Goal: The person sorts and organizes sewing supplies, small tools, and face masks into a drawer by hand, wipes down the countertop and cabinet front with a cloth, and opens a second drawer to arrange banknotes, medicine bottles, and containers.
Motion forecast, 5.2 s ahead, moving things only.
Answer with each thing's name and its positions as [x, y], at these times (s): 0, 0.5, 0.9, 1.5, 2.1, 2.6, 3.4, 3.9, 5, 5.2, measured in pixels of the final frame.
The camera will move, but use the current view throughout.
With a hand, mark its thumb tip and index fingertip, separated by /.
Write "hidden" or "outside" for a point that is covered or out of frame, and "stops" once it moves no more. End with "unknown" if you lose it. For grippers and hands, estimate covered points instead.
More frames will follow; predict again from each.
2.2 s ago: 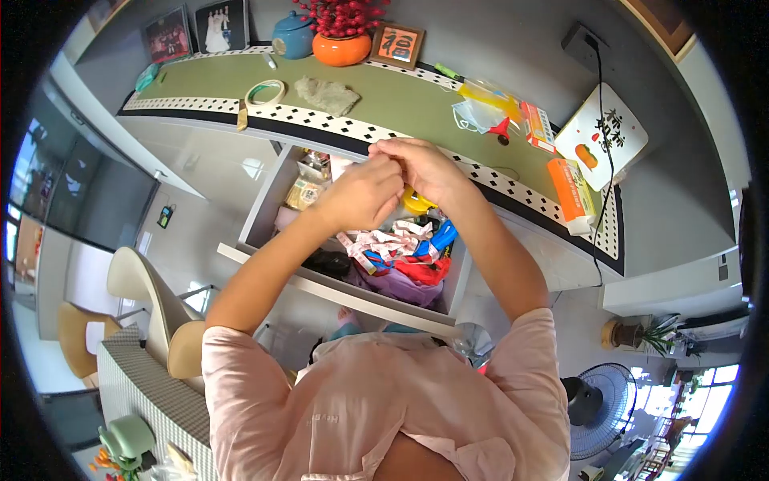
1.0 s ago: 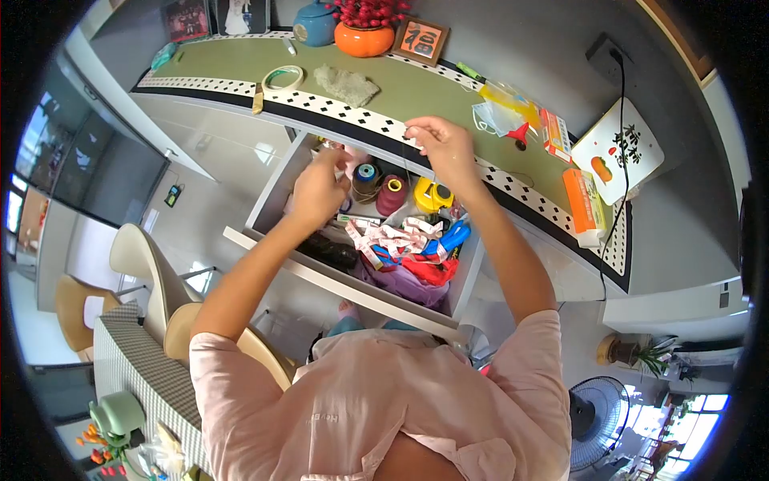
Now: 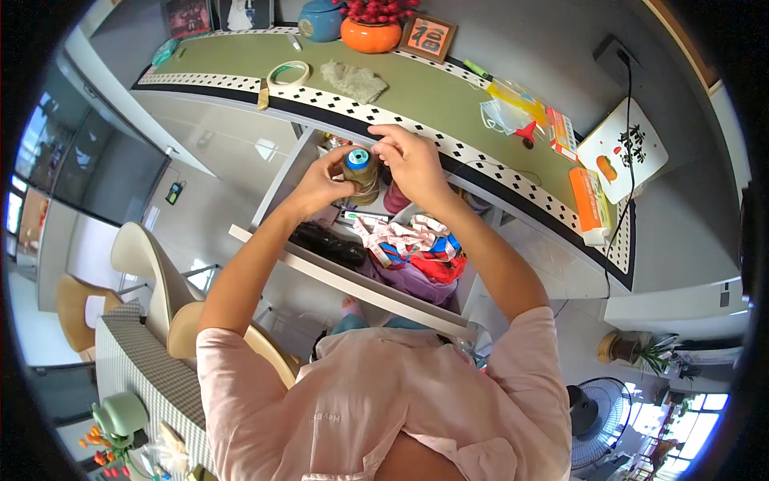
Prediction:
olive thread spool with blue core: [361, 173] [367, 175] [373, 176] [340, 149] [376, 184] [360, 173] [357, 177] [379, 175] hidden hidden
white packet of pins: [513, 117] [513, 117] [513, 117] [513, 117] [513, 117] [513, 117] [513, 117] [513, 117] [501, 111] [485, 110]
red triangular chalk: [526, 131] [526, 131] [526, 131] [526, 131] [526, 131] [526, 131] [526, 131] [526, 131] [511, 140] [515, 139]
left hand: [356, 190]/[361, 150] [363, 194]/[367, 152] [363, 192]/[368, 153] [337, 146]/[331, 130] [365, 171]/[366, 150] [351, 156]/[354, 141] [362, 189]/[348, 161] [378, 191]/[375, 156] [482, 142]/[488, 128] [470, 140]/[470, 131]
right hand: [379, 147]/[373, 134] [381, 147]/[384, 146] [382, 149]/[382, 150] [395, 169]/[396, 167] [394, 160]/[397, 161] [389, 173]/[392, 174] [387, 175]/[390, 176] [400, 193]/[399, 189] [497, 166]/[490, 152] [515, 157]/[514, 145]

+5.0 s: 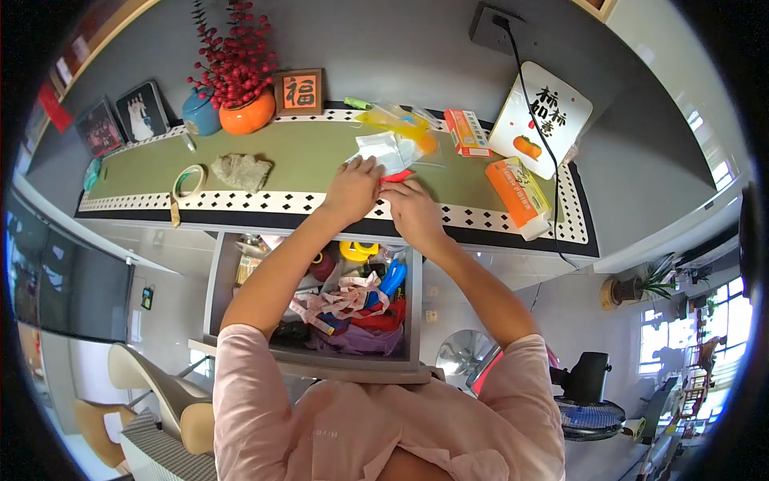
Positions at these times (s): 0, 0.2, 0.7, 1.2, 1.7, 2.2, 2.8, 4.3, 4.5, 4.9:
white packet of pins: [379, 149] [359, 158] [322, 181] [295, 219] [305, 298] [320, 306] [312, 303] [231, 260] [230, 245] [235, 239]
left hand: [376, 185]/[378, 167] [362, 190]/[359, 179] [298, 182]/[308, 172] [298, 215]/[300, 202] [317, 292]/[315, 286] [328, 290]/[316, 294] [322, 298]/[323, 291] [231, 262]/[234, 256] [231, 251]/[241, 244] [240, 262]/[238, 248]
right hand: [395, 206]/[384, 194] [411, 190]/[406, 177] [359, 188]/[360, 179] [333, 206]/[339, 217] [322, 250]/[320, 261] [331, 278]/[336, 280] [324, 273]/[330, 274] [252, 279]/[247, 268] [252, 264]/[245, 246] [258, 255]/[256, 236]

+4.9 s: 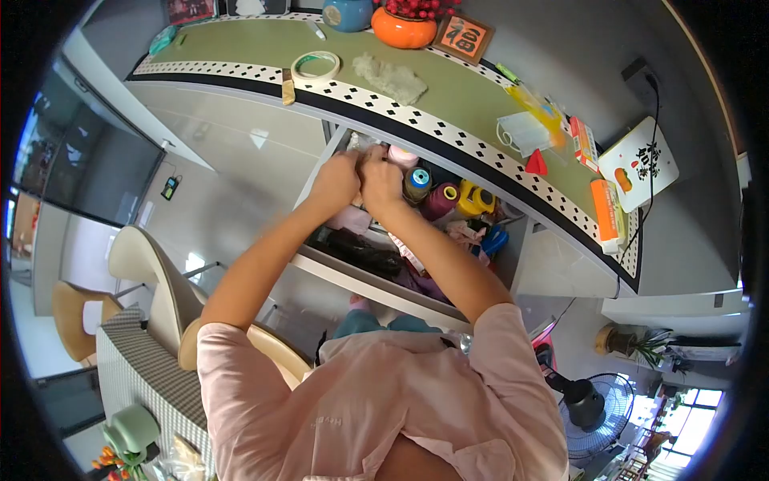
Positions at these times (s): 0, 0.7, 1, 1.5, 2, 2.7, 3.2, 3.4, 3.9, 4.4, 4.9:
yellow plastic stencil sheet: [536, 111] [536, 111] [536, 111] [536, 111] [536, 111] [536, 111] [536, 111] [536, 111] [517, 100] [530, 104] [492, 120]
light blue face mask: [525, 132] [525, 132] [525, 132] [525, 132] [525, 132] [525, 132] [527, 128] [519, 124] [467, 107] [474, 107] [499, 124]
left hand: [358, 169]/[356, 153] [360, 168]/[362, 149] [352, 172]/[357, 159] [364, 184]/[362, 175] [373, 155]/[377, 150] [383, 150]/[387, 148] [512, 145]/[525, 136] [501, 130]/[511, 123] [438, 100]/[451, 93] [462, 97]/[481, 70] [468, 97]/[470, 100]
right hand: [369, 170]/[374, 150] [375, 180]/[374, 166] [370, 203]/[363, 197] [367, 179]/[369, 166] [375, 183]/[377, 162] [402, 178]/[395, 154] [527, 147]/[530, 144] [528, 138]/[531, 138] [510, 125]/[515, 117] [568, 117]/[568, 111] [552, 131]/[552, 126]

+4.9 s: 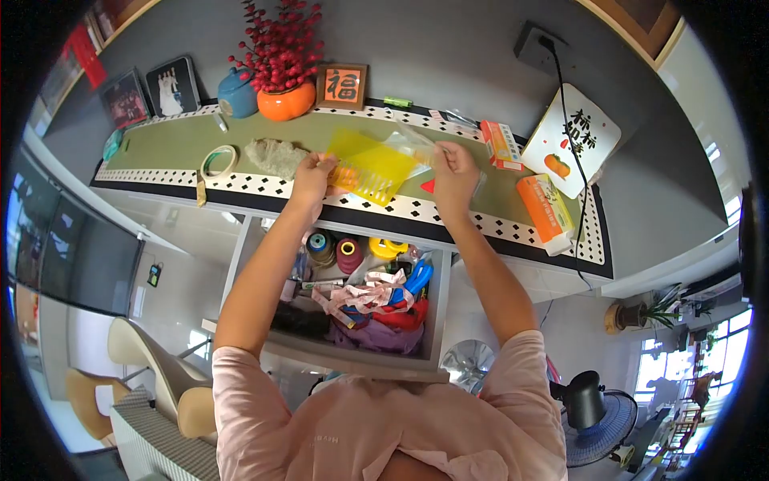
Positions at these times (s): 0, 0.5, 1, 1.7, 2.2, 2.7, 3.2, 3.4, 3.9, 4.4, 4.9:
yellow plastic stencil sheet: [370, 166] [357, 180] [248, 149] [201, 157] stops
clear bag with orange chalk: [461, 170] [461, 170] [461, 170] [461, 170] [461, 170] [428, 129] [413, 154] [410, 162] [448, 177] [377, 177] [239, 164]
light blue face mask: [411, 149] [411, 149] [411, 149] [411, 149] [374, 173] [357, 154] stops
roll of masking tape: [219, 161] [219, 161] [219, 161] [185, 154] stops
left hand: [334, 155]/[338, 157] [316, 169]/[320, 171] [218, 185]/[213, 169] [177, 166]/[173, 156] [349, 177]/[355, 161] [408, 154]/[382, 128] [391, 138]/[381, 134] [390, 152]/[388, 153] [376, 155]/[387, 157] [365, 161]/[370, 158] [220, 158]/[219, 154]
right hand: [434, 152]/[434, 147] [419, 164]/[417, 144] [274, 146]/[277, 137] [224, 155]/[221, 144] [380, 154]/[380, 139] [439, 142]/[436, 142] [425, 155]/[422, 154] [434, 155]/[433, 149] [463, 166]/[467, 156] [383, 154]/[388, 140] [242, 157]/[244, 146]

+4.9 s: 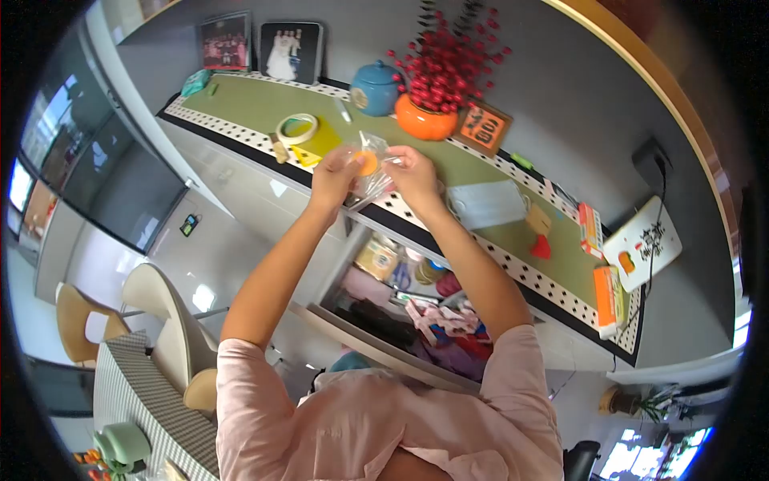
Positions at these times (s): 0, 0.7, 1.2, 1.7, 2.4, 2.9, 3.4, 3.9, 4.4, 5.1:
clear bag with orange chalk: [367, 167] [332, 144] [324, 141] stops
small clear plastic bag: [564, 195] [564, 195] [564, 195] [543, 194] [510, 193] [503, 200] [501, 199] [537, 187] [550, 199] [541, 185]
left hand: [364, 158]/[356, 151] [334, 140]/[331, 117] [509, 217]/[517, 201] [531, 202]/[541, 183] [516, 189]/[512, 196] [503, 188]/[506, 193] [497, 186]/[501, 191] [526, 180]/[528, 173] [529, 207]/[530, 200] [517, 207]/[513, 195]
right hand: [383, 165]/[385, 153] [359, 143]/[358, 131] [533, 204]/[539, 194] [558, 205]/[560, 194] [539, 201]/[537, 198] [540, 194]/[542, 194] [533, 197]/[543, 199] [564, 189]/[565, 188] [554, 203]/[561, 197] [553, 205]/[557, 205]

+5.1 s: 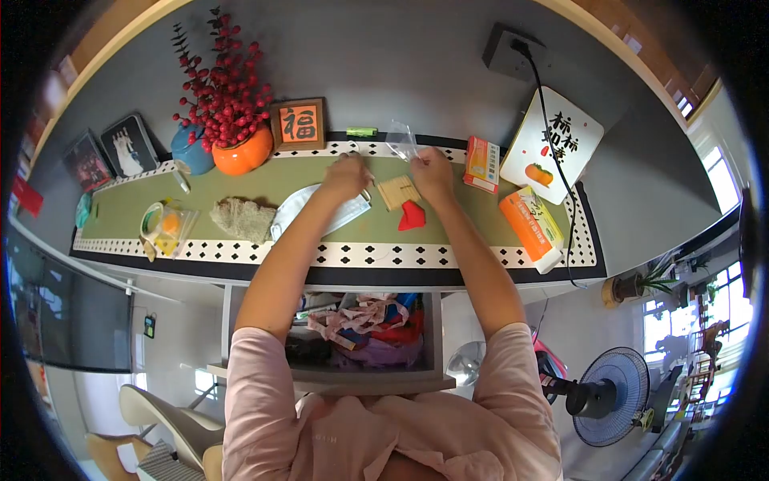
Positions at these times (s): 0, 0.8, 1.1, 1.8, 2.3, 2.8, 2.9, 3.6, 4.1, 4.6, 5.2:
small clear plastic bag: [401, 141] [393, 167] [382, 179] [321, 303] [304, 328] [313, 324] [316, 325] hidden hidden hidden hidden
red triangular chalk: [411, 216] [411, 216] [411, 216] [411, 216] [411, 216] [411, 216] [411, 216] [376, 254] [361, 285] hidden hidden
light blue face mask: [318, 212] [318, 212] [318, 212] [318, 212] [318, 212] [318, 212] [318, 212] [326, 212] [325, 207] [348, 269] [339, 331]
left hand: [371, 183]/[364, 172] [365, 185]/[357, 178] [378, 178]/[373, 177] [318, 288]/[326, 277] [303, 335]/[298, 308] [308, 335]/[309, 318] [312, 337]/[315, 325] [339, 239]/[343, 223] [328, 238]/[327, 228] [303, 272]/[310, 247] [330, 325]/[330, 320]
right hand: [411, 159]/[417, 156] [405, 176]/[407, 174] [394, 181]/[396, 177] [339, 291]/[337, 286] [321, 321]/[323, 305] [323, 317]/[330, 312] [322, 318]/[330, 308] [378, 264]/[379, 255] [359, 253]/[359, 243] [364, 269]/[362, 255] [379, 332]/[388, 320]

